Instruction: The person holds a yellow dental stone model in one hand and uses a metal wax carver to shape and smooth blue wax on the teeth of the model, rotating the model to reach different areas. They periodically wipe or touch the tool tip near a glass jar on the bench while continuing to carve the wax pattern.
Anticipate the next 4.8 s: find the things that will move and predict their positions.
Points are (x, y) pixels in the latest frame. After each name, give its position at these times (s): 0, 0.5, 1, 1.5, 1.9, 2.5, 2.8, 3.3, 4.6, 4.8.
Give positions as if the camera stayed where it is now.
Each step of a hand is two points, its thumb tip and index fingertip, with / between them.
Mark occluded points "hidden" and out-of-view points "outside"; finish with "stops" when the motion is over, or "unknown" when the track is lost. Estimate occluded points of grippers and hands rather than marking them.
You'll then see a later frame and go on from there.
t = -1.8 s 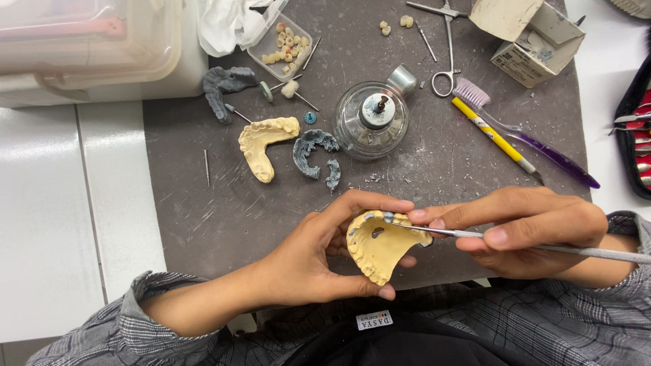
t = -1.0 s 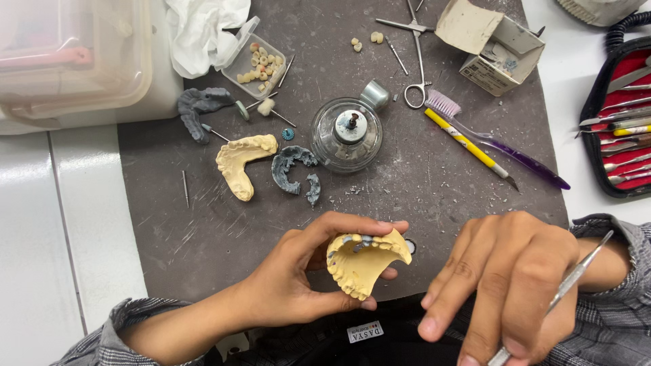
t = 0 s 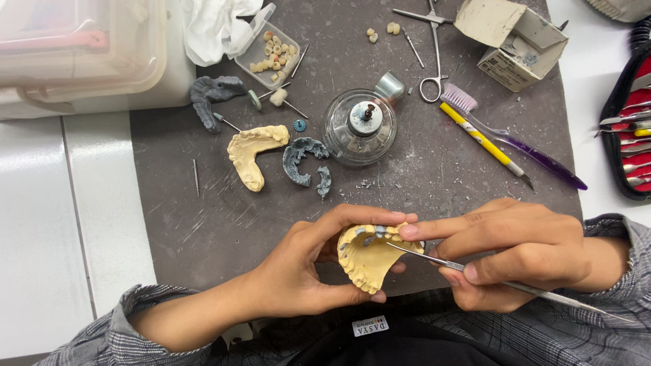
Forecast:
yellow dental model with blue wax: (372, 256) (372, 255) (373, 256) (373, 257) (373, 257) (374, 252) (373, 247) (363, 231) (378, 250) (377, 251)
metal wax carver: (509, 282) (508, 283) (507, 275) (507, 274) (505, 274) (509, 259) (505, 191) (486, 164) (517, 277) (514, 274)
left hand: (378, 299)/(399, 219) (379, 297)/(397, 214) (381, 298)/(398, 219) (382, 297)/(400, 217) (382, 297)/(400, 217) (381, 295)/(399, 212) (380, 289)/(401, 207) (378, 277)/(380, 186) (380, 294)/(392, 215) (378, 296)/(390, 216)
right hand: (442, 272)/(470, 263) (442, 269)/(473, 265) (441, 264)/(471, 255) (440, 262)/(472, 256) (442, 264)/(468, 256) (460, 249)/(482, 234) (476, 178)/(483, 160) (462, 148)/(463, 134) (466, 270)/(490, 251) (457, 260)/(484, 250)

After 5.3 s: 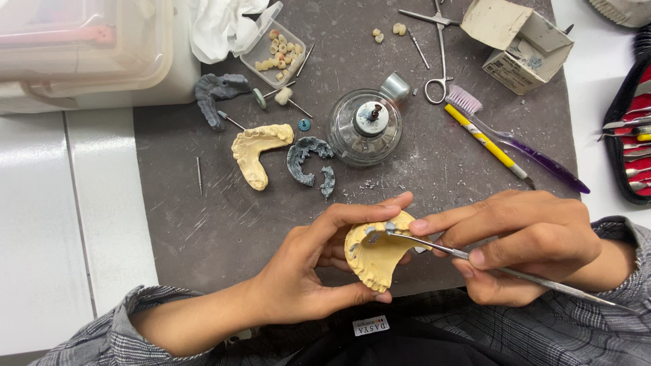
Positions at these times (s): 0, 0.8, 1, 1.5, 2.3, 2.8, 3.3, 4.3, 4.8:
yellow dental model with blue wax: (378, 251) (379, 250) (379, 250) (378, 252) (378, 250) (378, 251) (378, 251) (379, 236) (385, 243)
metal wax carver: (514, 272) (513, 271) (513, 271) (513, 272) (511, 271) (513, 273) (512, 272) (502, 161) (543, 153)
left hand: (379, 295)/(393, 213) (380, 294)/(392, 213) (381, 295)/(392, 212) (382, 298)/(394, 212) (383, 296)/(393, 211) (383, 296)/(393, 211) (381, 296)/(392, 212) (342, 233)/(377, 195) (353, 261)/(368, 211)
right hand: (455, 260)/(481, 248) (455, 254)/(480, 244) (456, 255)/(482, 245) (457, 256)/(480, 244) (458, 254)/(478, 244) (456, 253)/(478, 246) (458, 255)/(480, 246) (584, 199)/(513, 150) (635, 147)/(568, 133)

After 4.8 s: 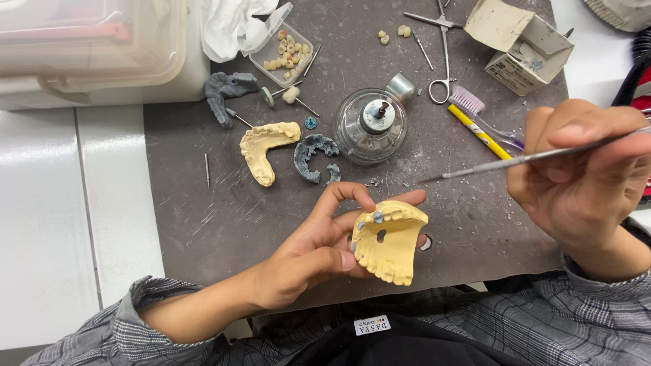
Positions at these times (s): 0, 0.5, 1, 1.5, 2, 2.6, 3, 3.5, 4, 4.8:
metal wax carver: (544, 155) (534, 124) (532, 119) (550, 236) (529, 270) (529, 270) (529, 269) (530, 267) (529, 262) (517, 196)
left hand: (357, 258)/(372, 209) (372, 279)/(400, 182) (377, 290)/(400, 198) (380, 289)/(400, 194) (381, 292)/(397, 187) (381, 296)/(398, 192) (379, 292)/(396, 191) (379, 288)/(394, 191) (381, 288)/(395, 189) (359, 254)/(394, 181)
right hand: (634, 148)/(569, 135) (595, 129)/(531, 125) (594, 125)/(527, 118) (530, 238)/(533, 218) (469, 251)/(497, 245) (467, 247)/(499, 241) (468, 245)/(497, 240) (466, 244)/(495, 240) (468, 239)/(495, 240) (468, 175)/(489, 156)

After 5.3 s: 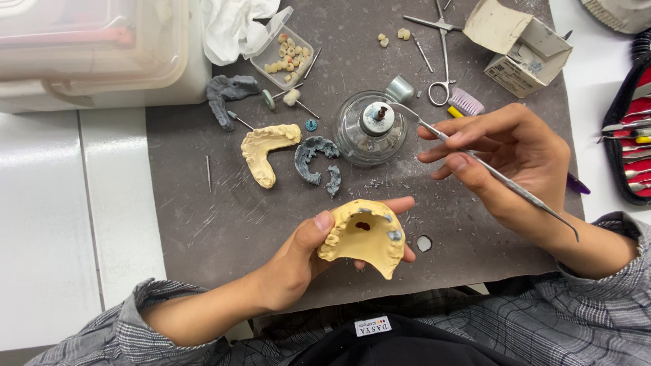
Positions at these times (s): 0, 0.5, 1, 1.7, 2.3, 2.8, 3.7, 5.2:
yellow dental model with blue wax: (363, 236) (362, 240) (395, 246) (384, 239) stops
metal wax carver: (488, 169) (486, 169) (497, 175) (504, 274) (505, 272) (504, 271) (502, 267) (475, 171)
left hand: (328, 207)/(402, 203) (325, 209)/(408, 215) (374, 278)/(394, 204) (376, 284)/(384, 199) (374, 278)/(382, 196) (374, 279)/(382, 196) (371, 273)/(380, 193) (368, 273)/(369, 201)
right hand: (456, 157)/(460, 139) (453, 161)/(459, 138) (461, 169)/(467, 139) (453, 264)/(472, 249) (453, 251)/(470, 245) (450, 246)/(467, 245) (452, 241)/(470, 241) (447, 159)/(453, 142)

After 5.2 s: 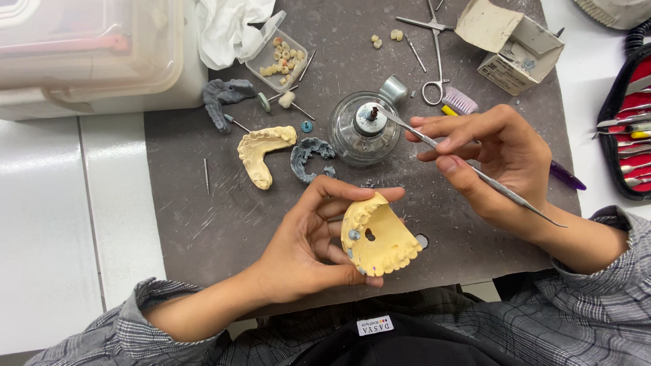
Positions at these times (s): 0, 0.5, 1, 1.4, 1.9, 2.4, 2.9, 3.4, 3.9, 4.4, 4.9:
yellow dental model with blue wax: (378, 236) (376, 220) (379, 219) (377, 217) (376, 219) (376, 220) (377, 221) (377, 220) (385, 224) stops
metal wax carver: (472, 169) (471, 172) (471, 170) (486, 263) (474, 271) (473, 270) (474, 271) (472, 269) (498, 256) (506, 257) (505, 258)
left hand: (367, 272)/(367, 200) (358, 254)/(362, 184) (362, 249)/(359, 184) (361, 247)/(355, 189) (360, 248)/(352, 192) (361, 250)/(352, 192) (359, 250)/(353, 192) (360, 249)/(354, 192) (367, 262)/(372, 181) (366, 262)/(379, 182) (366, 263)/(380, 182)
right hand: (444, 158)/(450, 140) (445, 161)/(454, 143) (442, 161)/(451, 143) (444, 252)/(468, 242) (428, 258)/(451, 255) (429, 257)/(448, 254) (428, 259)/(445, 255) (427, 258)/(446, 255) (454, 244)/(481, 233) (456, 236)/(475, 232) (454, 238)/(474, 229)

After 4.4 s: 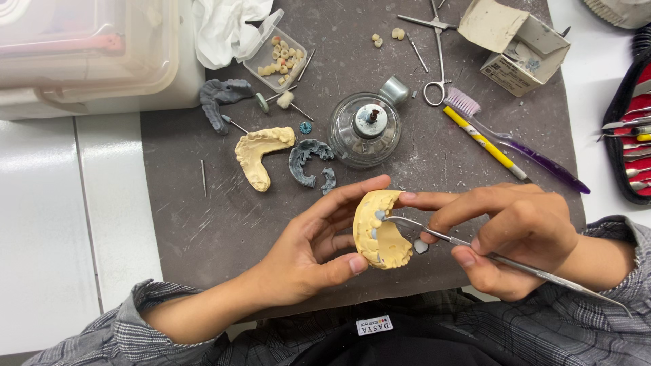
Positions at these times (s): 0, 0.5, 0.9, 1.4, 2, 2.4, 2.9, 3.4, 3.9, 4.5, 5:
yellow dental model with blue wax: (381, 230) (382, 230) (383, 230) (382, 230) (382, 230) (359, 233) (380, 227) (381, 227) (382, 229) (371, 241) (354, 246)
metal wax carver: (507, 261) (506, 262) (506, 262) (507, 263) (505, 265) (485, 272) (498, 266) (490, 266) (485, 267) (496, 275) (499, 281)
left hand: (365, 265)/(379, 183) (365, 266)/(380, 183) (367, 266)/(379, 182) (367, 266)/(379, 182) (365, 265)/(378, 182) (346, 266)/(357, 182) (363, 261)/(377, 178) (366, 261)/(377, 179) (364, 261)/(379, 181) (333, 239)/(393, 190) (323, 201)/(394, 235)
right hand: (456, 239)/(476, 235) (454, 241)/(475, 232) (455, 240)/(476, 234) (455, 241)/(475, 236) (452, 242)/(475, 241) (429, 254)/(460, 250) (443, 242)/(467, 242) (444, 249)/(469, 244) (439, 248)/(471, 248) (454, 257)/(483, 252) (457, 269)/(485, 263)

